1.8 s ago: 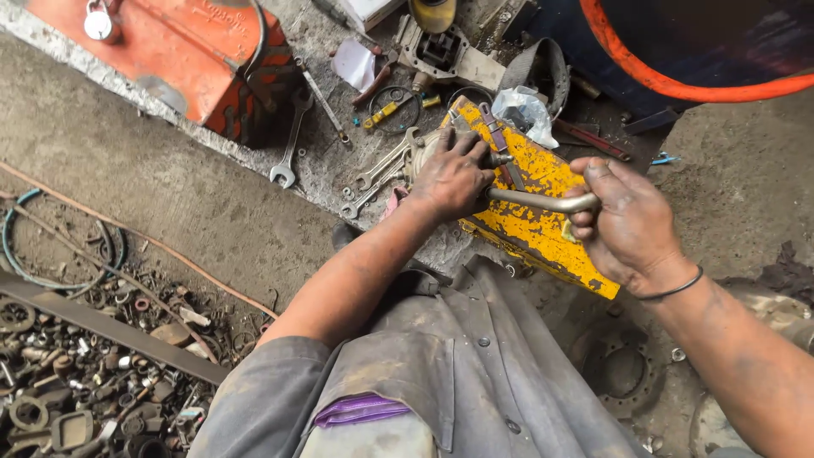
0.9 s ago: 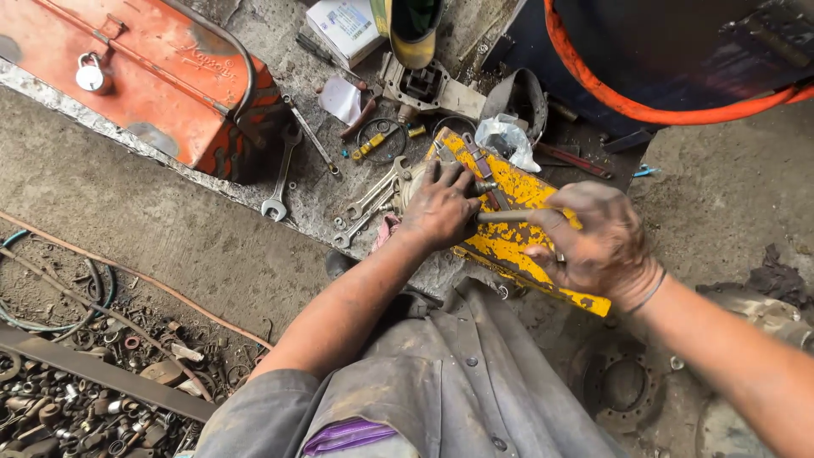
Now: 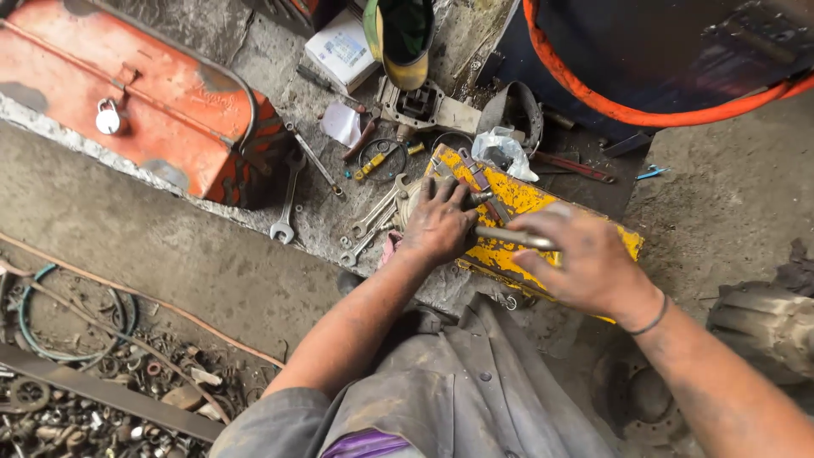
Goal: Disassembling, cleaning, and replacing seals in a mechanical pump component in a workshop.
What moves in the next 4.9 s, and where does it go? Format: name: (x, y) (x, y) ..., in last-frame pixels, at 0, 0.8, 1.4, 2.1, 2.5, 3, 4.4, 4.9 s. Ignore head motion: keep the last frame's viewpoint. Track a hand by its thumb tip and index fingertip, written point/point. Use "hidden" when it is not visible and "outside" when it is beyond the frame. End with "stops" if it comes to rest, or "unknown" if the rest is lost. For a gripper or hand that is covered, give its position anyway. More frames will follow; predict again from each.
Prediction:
L-shaped steel socket wrench: (515, 237) (497, 228) (505, 234) (516, 225) (538, 232) (553, 240) (578, 245) (567, 244)
round metal pump component: (412, 204) (412, 203) (417, 199) (422, 192) (489, 206) (491, 229) (474, 233) (481, 235)
left hand: (472, 233)/(467, 224) (475, 232)/(472, 214) (472, 232)/(474, 208) (466, 237)/(471, 201) (476, 252)/(483, 182) (485, 251)/(483, 186) (487, 226)/(490, 173) (494, 233)/(479, 183)
right hand: (525, 233)/(526, 210) (502, 241)/(504, 229) (504, 267)/(509, 261) (529, 190)/(522, 189) (566, 192)/(564, 191) (628, 201)/(616, 198) (623, 211)/(638, 213) (654, 215)/(635, 241)

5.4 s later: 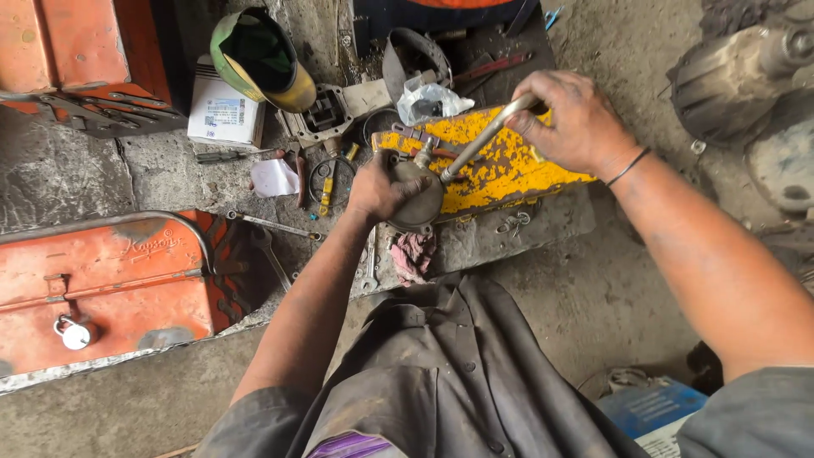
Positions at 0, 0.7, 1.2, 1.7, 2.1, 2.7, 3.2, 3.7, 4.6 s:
L-shaped steel socket wrench: (487, 132) (473, 140) (486, 141) (509, 145) (478, 252) hidden hidden hidden hidden
round metal pump component: (415, 195) (416, 189) (413, 191) (404, 192) (382, 178) stops
pink rag: (412, 254) (412, 254) (412, 254) (412, 254) (412, 254) (309, 266) (323, 299) (367, 286) (349, 232)
left hand: (429, 183)/(389, 148) (425, 181)/(389, 154) (396, 158)/(387, 151) (382, 185)/(367, 175) (378, 257)/(384, 264) (275, 294)/(290, 269) (317, 309)/(331, 305) (352, 289)/(359, 290) (344, 246)/(346, 248)
right hand: (504, 120)/(521, 103) (488, 115)/(516, 108) (507, 100)/(535, 91) (541, 97)/(543, 93) (458, 259)/(467, 254) (460, 290)/(467, 283) (456, 277)/(464, 267) (458, 272)/(461, 268) (520, 316)/(528, 316)

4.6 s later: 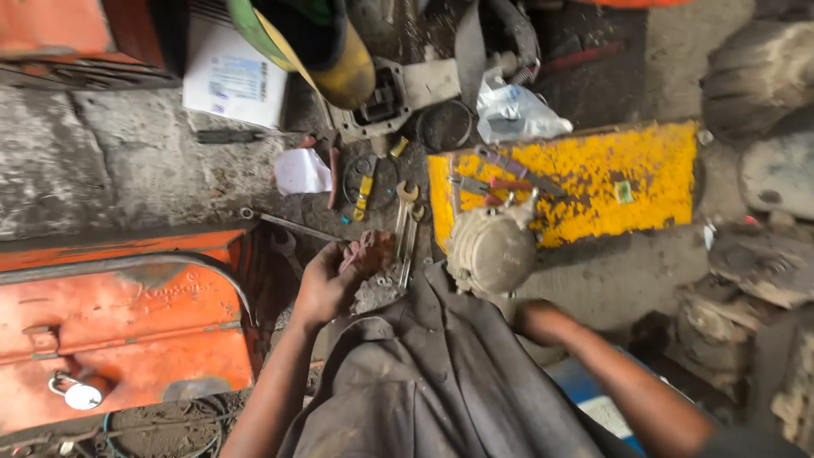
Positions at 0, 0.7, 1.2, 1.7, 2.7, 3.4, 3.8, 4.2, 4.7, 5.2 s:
pink rag: (369, 253) (373, 235) (387, 218) stops
clear plastic parts bag: (515, 112) (558, 57) (487, 74) (417, 110) (287, 266) (363, 212) (352, 189) (330, 209) (369, 235) (351, 267)
small steel coil spring: hidden hidden hidden hidden (507, 72) (523, 84) hidden hidden hidden hidden
left hand: (356, 263)/(355, 261) (369, 231)/(347, 214) (380, 183)/(367, 172) (377, 191)/(367, 186) (380, 197)/(385, 185) (324, 194)/(336, 180) (305, 181)/(328, 169) (311, 197)/(324, 189) (333, 217)/(356, 209) (332, 250)/(355, 231)
right hand: (514, 320)/(518, 317) (596, 58)/(594, 51) (522, 75)/(525, 61) (448, 104)/(446, 89) (344, 265)/(336, 242) (519, 103)/(536, 92) (374, 174)/(370, 156) (387, 193)/(370, 172) (581, 120)/(582, 111) (357, 178)/(363, 171)

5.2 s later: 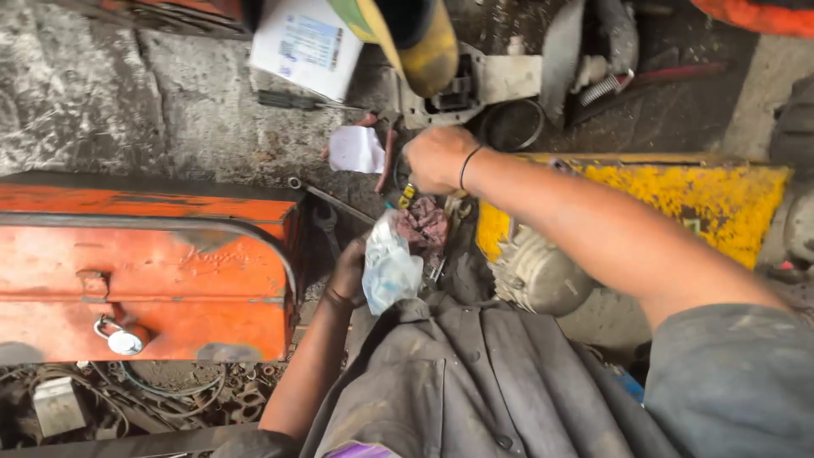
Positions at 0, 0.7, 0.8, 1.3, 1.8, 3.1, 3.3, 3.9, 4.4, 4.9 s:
clear plastic parts bag: (389, 265) (383, 259) (383, 257) (388, 252) (385, 249) (371, 193) (381, 185) (403, 197) (401, 179) (385, 190)
black rubber O-ring: hidden hidden hidden hidden hidden (417, 110) (402, 160) (393, 247) (382, 229) (394, 233)
left hand: (372, 240)/(397, 225) (366, 234)/(389, 229) (365, 231)/(388, 231) (368, 228)/(390, 228) (364, 225)/(389, 225) (336, 181)/(371, 164) (339, 167)/(375, 143) (402, 197)/(415, 186) (383, 187)/(407, 180) (369, 186)/(394, 176)
right hand: (418, 175)/(424, 168) (361, 128)/(360, 119) (355, 113)/(354, 105) (423, 140)/(424, 136) (422, 143)/(424, 138) (458, 109)/(439, 95) (449, 159)/(444, 142) (411, 218)/(416, 206) (404, 209)/(403, 187) (412, 212)/(391, 192)

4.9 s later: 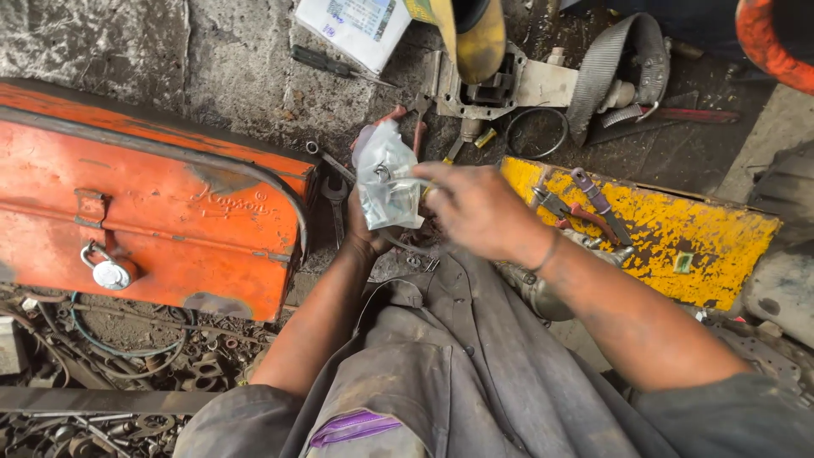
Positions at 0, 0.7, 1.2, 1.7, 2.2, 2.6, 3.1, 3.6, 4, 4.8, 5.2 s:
clear plastic parts bag: (387, 178) (388, 172) (402, 180) (401, 153) (415, 165) (369, 133) (380, 146) (401, 146) (376, 163) (455, 199) (508, 268)
black rubber O-ring: (404, 215) (399, 177) hidden hidden hidden hidden hidden hidden hidden hidden hidden
small brass bushing: (485, 137) (485, 137) (485, 137) (485, 137) (485, 137) (485, 137) (467, 134) (445, 129) (430, 213) (462, 202) (521, 270)
small green square packet: (683, 262) (683, 262) (683, 262) (683, 262) (683, 262) (683, 262) (683, 262) (683, 262) (692, 263) (705, 264) (613, 304)
left hand: (371, 171)/(398, 166) (376, 168)/(398, 163) (381, 169)/(404, 163) (399, 171)/(386, 148) (390, 179)/(390, 170) (347, 154)/(357, 148) (340, 163)/(347, 154) (371, 162)/(371, 145) (351, 201)/(350, 188) (411, 221)/(410, 219) (469, 282)/(474, 267)
right hand: (429, 196)/(410, 173) (428, 193)/(419, 173) (421, 184)/(418, 176) (417, 171)/(417, 165) (409, 143)/(423, 142) (473, 100)/(480, 114) (484, 128)/(492, 125) (443, 142)/(452, 124) (430, 225)/(448, 198) (686, 254)/(699, 260) (614, 316)/(630, 306)

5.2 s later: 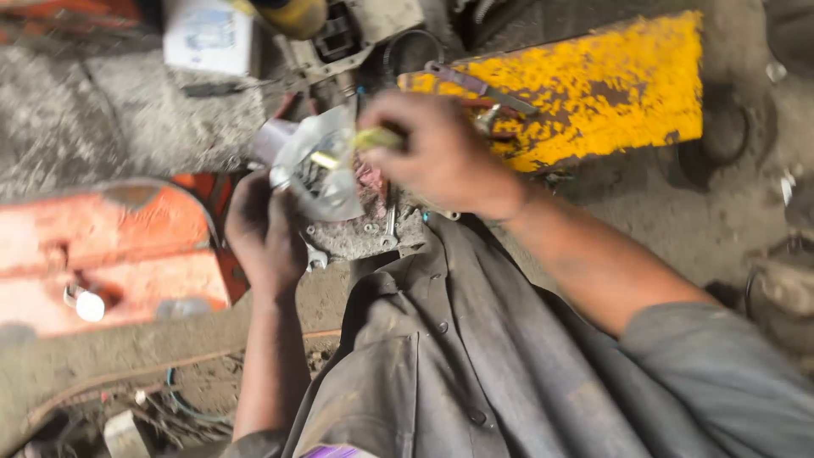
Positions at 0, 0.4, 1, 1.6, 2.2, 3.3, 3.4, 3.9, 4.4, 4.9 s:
pink rag: (371, 182) hidden hidden (337, 182) (285, 293) (258, 136) stops
clear plastic parts bag: (318, 165) (284, 212) (245, 203) (210, 158) (169, 152) (338, 179) (337, 177) (343, 192) stops
small green square packet: (375, 139) (275, 188) (243, 207) hidden hidden hidden hidden hidden hidden hidden
black-handled screwdriver: (220, 89) (220, 89) (220, 89) (220, 89) (220, 89) (220, 89) (220, 89) (220, 89) (282, 97) (317, 120)
left hand: (280, 185)/(282, 174) (256, 208)/(258, 194) (216, 200)/(218, 196) (165, 178)/(167, 174) (124, 183)/(119, 182) (314, 204)/(318, 192) (315, 198)/(319, 184) (257, 69)/(264, 80) (254, 59)/(263, 79) (317, 127)/(300, 151)
right hand: (377, 146)/(380, 130) (273, 198)/(263, 174) (268, 196)/(248, 183) (359, 190)/(360, 177) (294, 300)/(316, 291) (350, 210)/(351, 199) (357, 209)/(357, 196) (354, 220)/(359, 209) (360, 220)/(366, 210) (361, 217)/(369, 209)

